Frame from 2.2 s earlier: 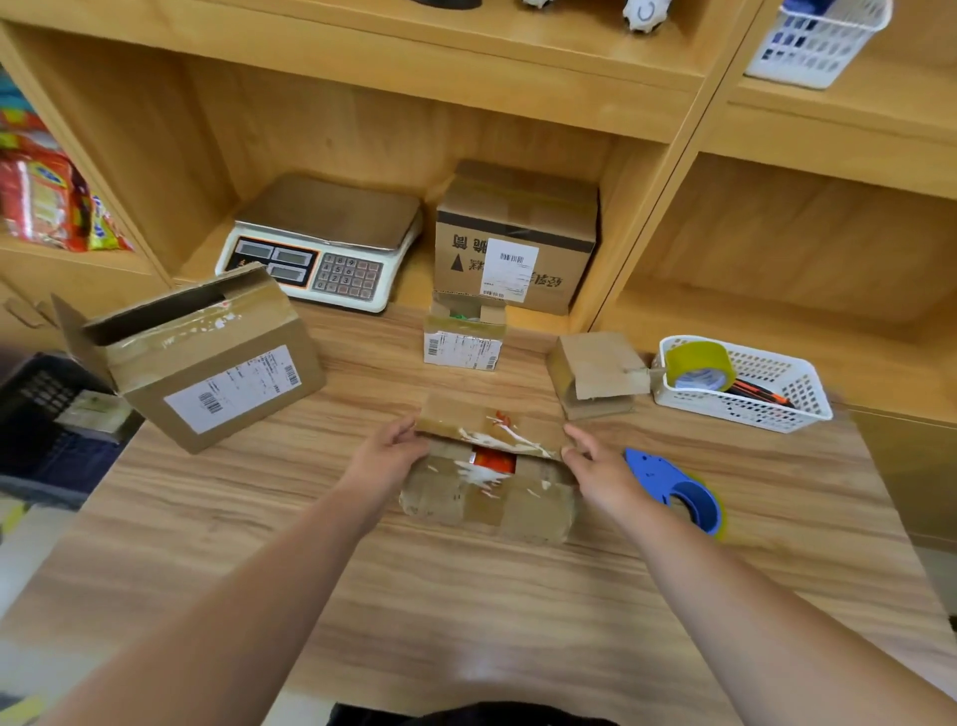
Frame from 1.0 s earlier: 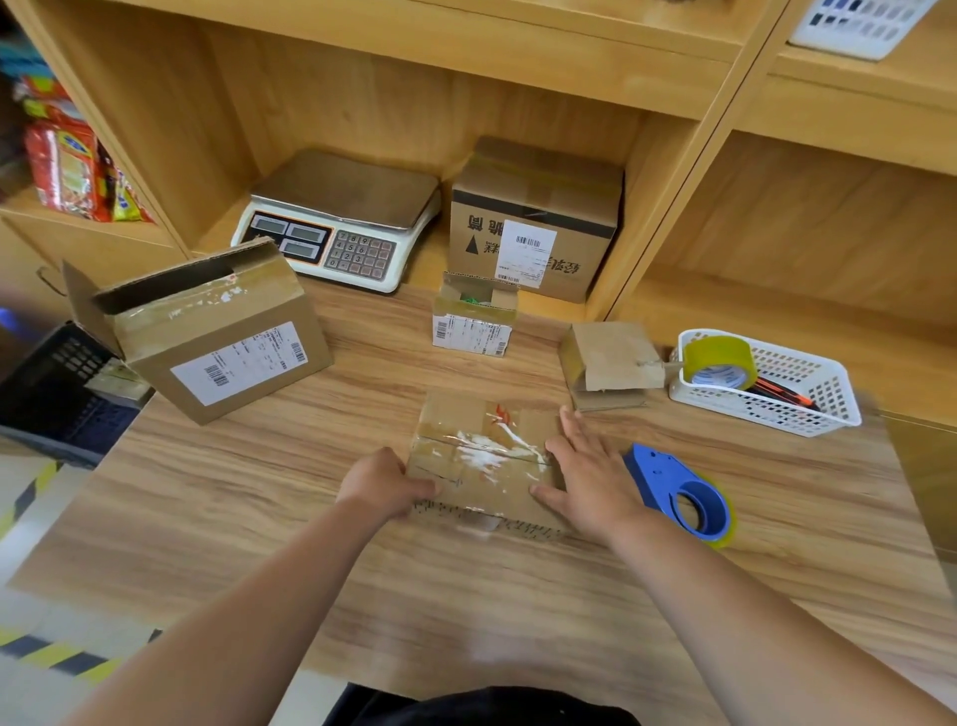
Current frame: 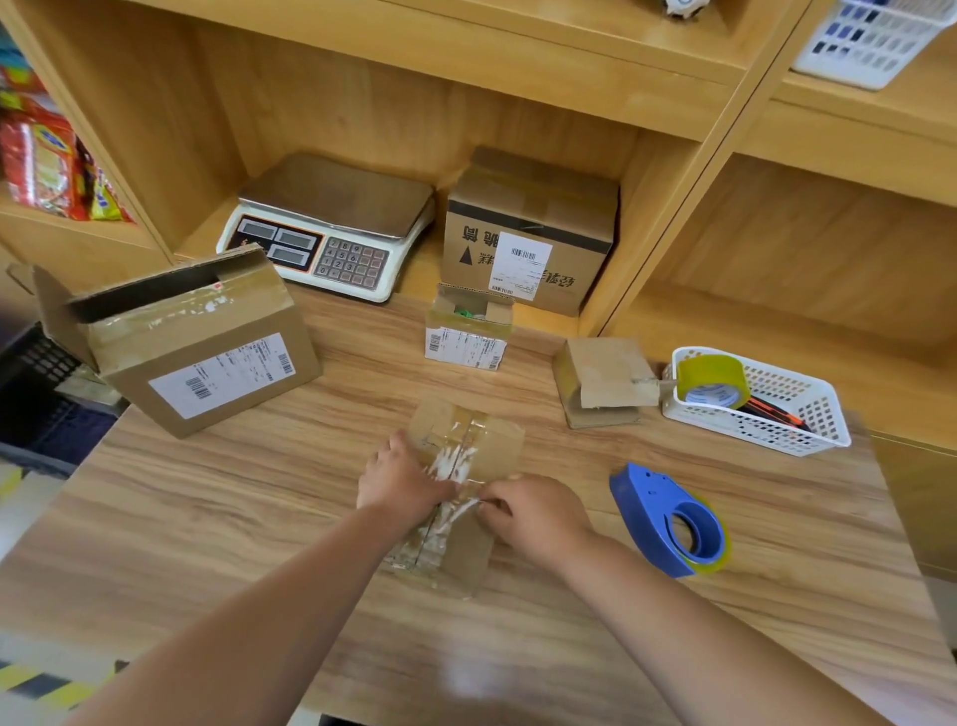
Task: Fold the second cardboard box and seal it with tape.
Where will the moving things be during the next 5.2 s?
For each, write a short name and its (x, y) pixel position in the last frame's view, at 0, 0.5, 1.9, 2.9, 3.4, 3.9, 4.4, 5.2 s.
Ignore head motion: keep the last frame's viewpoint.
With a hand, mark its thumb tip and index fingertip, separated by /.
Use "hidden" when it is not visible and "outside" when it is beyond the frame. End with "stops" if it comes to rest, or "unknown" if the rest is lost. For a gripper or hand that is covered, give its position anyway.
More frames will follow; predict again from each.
flat taped cardboard box: (453, 494) (461, 546) (466, 522) stops
blue tape dispenser: (670, 519) (670, 519) (673, 507) (613, 462) (592, 460) (581, 475) (582, 497) (615, 478)
left hand: (458, 487)/(404, 442) (472, 528)/(471, 442) (476, 513)/(495, 440) (550, 480)/(542, 395) (555, 500)/(551, 451) (516, 458)/(520, 448) (508, 442)/(510, 453) (450, 390)/(447, 403)
right hand: (476, 500)/(475, 493) (502, 482)/(514, 449) (649, 531)/(679, 516) (625, 514)/(635, 478) (618, 508)/(621, 473) (616, 508)/(607, 476) (578, 559)/(602, 448) (609, 541)/(633, 435)

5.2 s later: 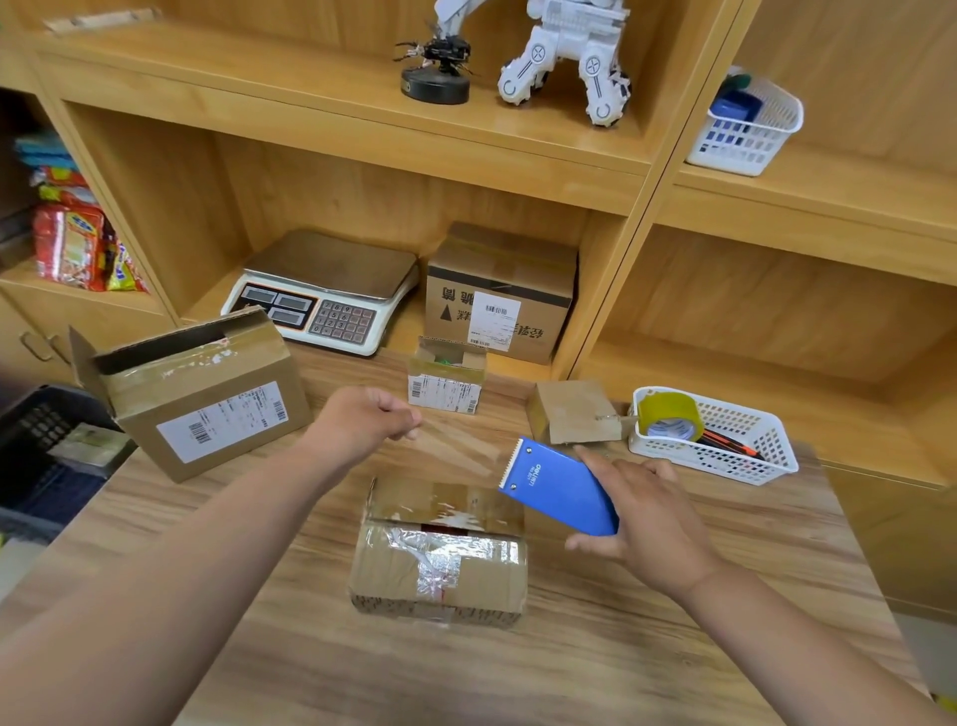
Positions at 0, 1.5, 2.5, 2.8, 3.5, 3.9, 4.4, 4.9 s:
blue tape dispenser: (561, 486) (623, 491) (655, 538) stops
strip of clear tape: (456, 448) hidden (523, 444) (505, 448) (490, 423) (494, 438) (498, 488) (494, 495)
left hand: (420, 417)/(417, 428) (531, 444)/(533, 448) (499, 435)/(507, 427) (478, 441)/(485, 432) (473, 411)/(479, 408) (472, 430)/(472, 432) (464, 481)/(474, 485) (460, 490)/(436, 464)
right hand: (559, 543)/(577, 451) (609, 529)/(638, 493) (543, 469)/(544, 450) (526, 456)/(531, 444) (515, 425)/(497, 413) (517, 443)/(522, 443) (524, 484)/(524, 489) (518, 497)/(522, 498)

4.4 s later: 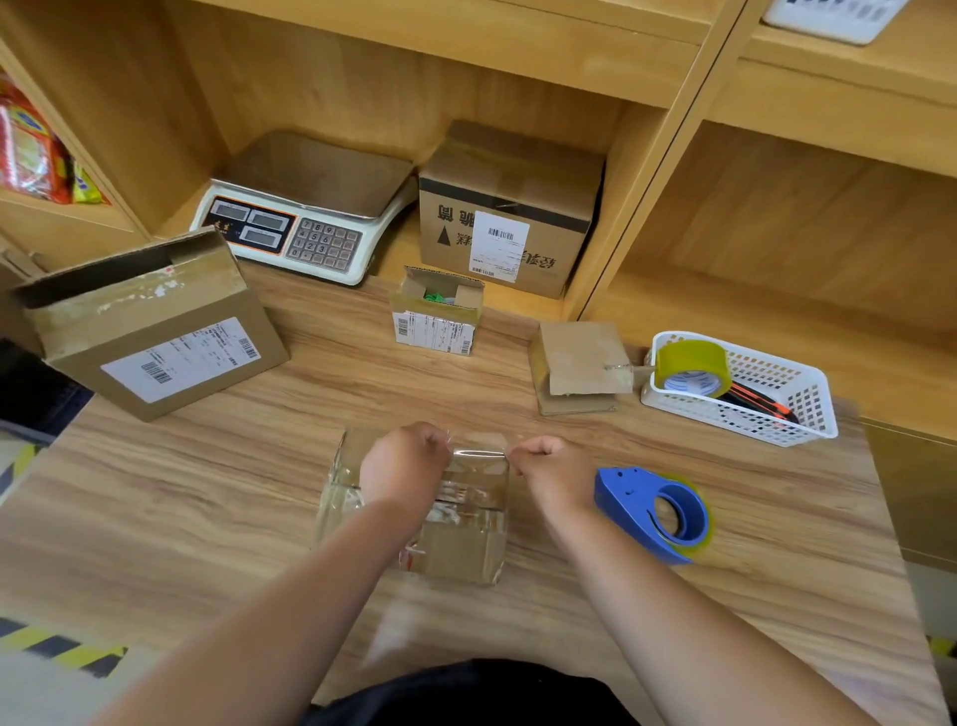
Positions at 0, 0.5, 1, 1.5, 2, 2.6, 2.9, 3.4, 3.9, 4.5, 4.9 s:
left hand: (440, 442)/(451, 448) (436, 451)/(411, 420) (442, 448)/(415, 421) (445, 445)/(417, 420) (443, 445)/(420, 424) (505, 523)/(507, 452) (487, 511)/(489, 446) (449, 496)/(437, 453) (437, 491)/(438, 451) (448, 495)/(453, 451) (444, 495)/(439, 444)
right hand: (509, 447)/(508, 455) (503, 460)/(507, 463) (502, 460)/(514, 451) (502, 462)/(514, 451) (502, 463)/(517, 452) (514, 464)/(522, 448) (514, 465)/(522, 445) (505, 470)/(520, 447) (466, 496)/(496, 448) (476, 499)/(505, 445) (465, 495)/(474, 448)

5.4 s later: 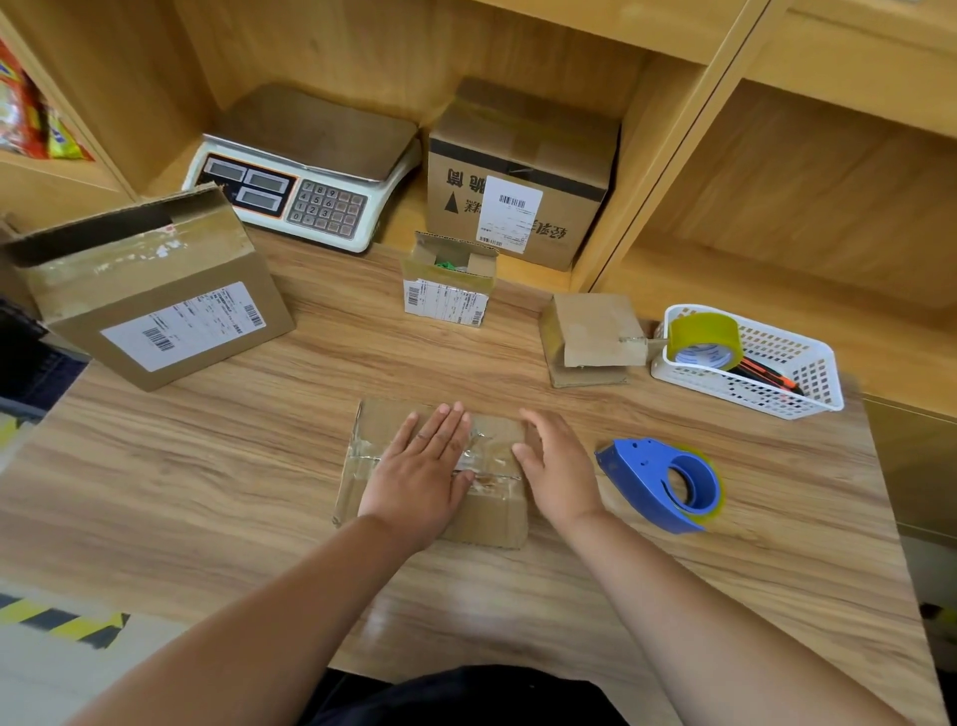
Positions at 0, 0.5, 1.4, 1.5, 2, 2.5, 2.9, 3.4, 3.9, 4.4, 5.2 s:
blue tape dispenser: (661, 484) (661, 484) (661, 484) (661, 484) (661, 484) (660, 478) (664, 479) (650, 470) (594, 466) (519, 472) (499, 443)
left hand: (465, 465)/(455, 418) (489, 426)/(475, 399) (406, 419)/(395, 370) (391, 430)/(361, 382) (372, 429)/(368, 430) (385, 428)/(360, 397) (455, 460)/(441, 420) (553, 483)/(532, 413) (528, 463)/(512, 379) (443, 447)/(444, 455) (328, 397)/(321, 408)
right hand: (517, 442)/(514, 416) (503, 421)/(514, 426) (500, 425)/(500, 409) (507, 424)/(499, 408) (584, 471)/(585, 450) (667, 504)/(683, 468) (680, 503)/(691, 447) (680, 532)/(679, 469) (638, 528)/(619, 472) (580, 511)/(543, 464) (508, 495)/(513, 430)

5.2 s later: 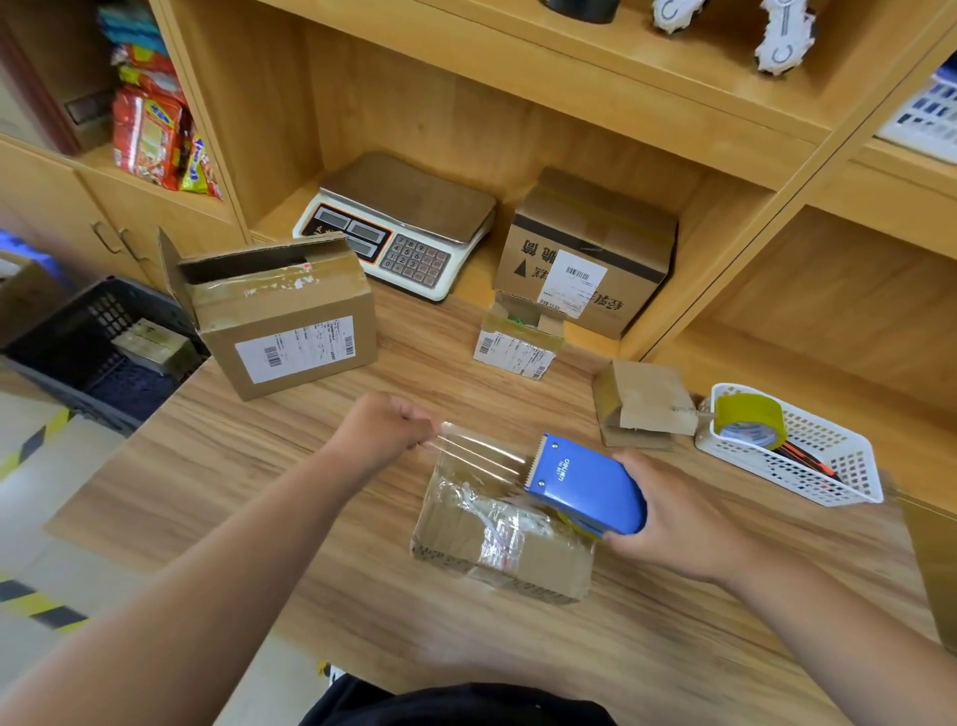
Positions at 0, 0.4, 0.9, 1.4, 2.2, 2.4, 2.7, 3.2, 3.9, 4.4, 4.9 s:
blue tape dispenser: (585, 486) (577, 486) (525, 490) (508, 488) (504, 487) (506, 487) (507, 488) (508, 487) (529, 486) (623, 508) (727, 553)
left hand: (435, 427)/(430, 435) (434, 438)/(435, 441) (405, 456)/(407, 465) (396, 457)/(401, 468) (421, 483)/(423, 493) (418, 482)/(421, 495) (418, 482)/(400, 482) (431, 474)/(433, 461) (465, 548)/(484, 434) (465, 549)/(489, 433) (470, 556)/(489, 433)
right hand: (600, 532)/(599, 476) (592, 536)/(590, 481) (539, 534)/(555, 487) (525, 526)/(542, 481) (523, 521)/(538, 476) (522, 518)/(536, 473) (521, 518)/(537, 473) (521, 519)/(540, 478) (529, 511)/(518, 433) (620, 543)/(600, 453) (721, 588)/(706, 498)

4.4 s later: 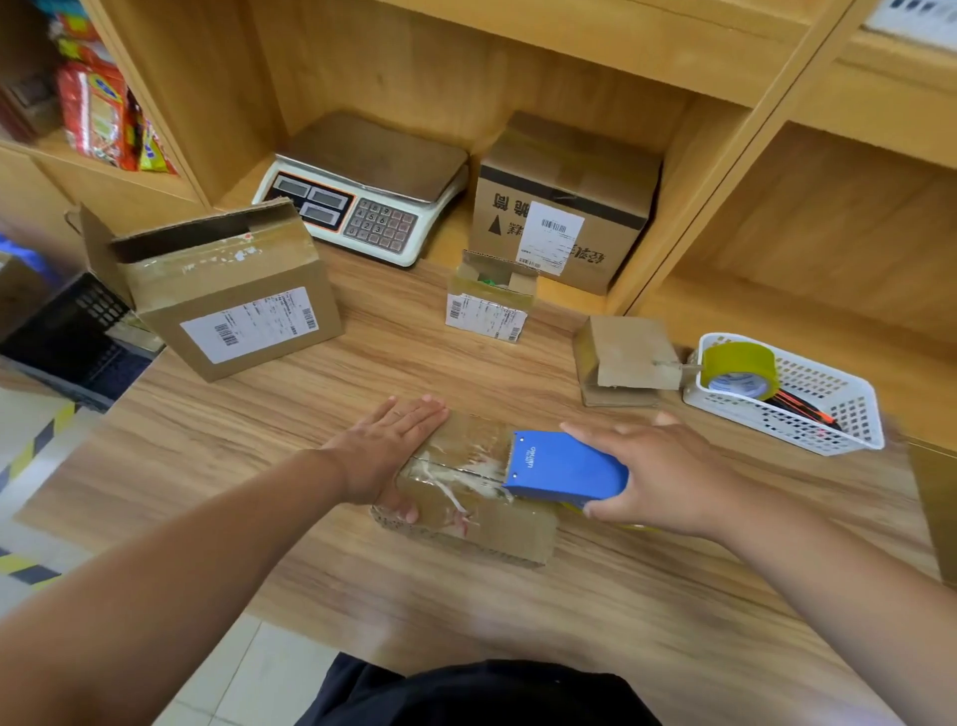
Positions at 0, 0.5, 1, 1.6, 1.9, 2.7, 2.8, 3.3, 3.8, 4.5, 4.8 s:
flat taped cardboard box: (468, 491) (472, 488) (475, 487) (475, 485) (477, 483) (413, 451) (393, 446) (357, 435) (406, 441) (387, 425) (369, 421)
blue tape dispenser: (567, 469) (679, 509) (658, 516) (611, 513) (609, 515) (518, 454) (491, 451) (449, 431) (523, 401) (528, 418) (553, 441)
left hand: (423, 518)/(446, 398) (426, 525)/(445, 398) (431, 527)/(447, 399) (435, 522)/(459, 404) (437, 430)/(391, 410) (351, 394)/(329, 372) (377, 377)/(358, 331) (385, 456)/(416, 360) (413, 449)/(451, 363) (369, 427)/(405, 350) (336, 418)/(368, 343)
right hand: (572, 505)/(554, 412) (684, 545)/(668, 453) (664, 544)/(646, 460) (622, 538)/(608, 465) (615, 543)/(607, 467) (517, 495)/(523, 392) (497, 493)/(497, 389) (448, 469)/(452, 363) (518, 457)/(510, 340) (531, 470)/(512, 362) (559, 495)/(533, 389)

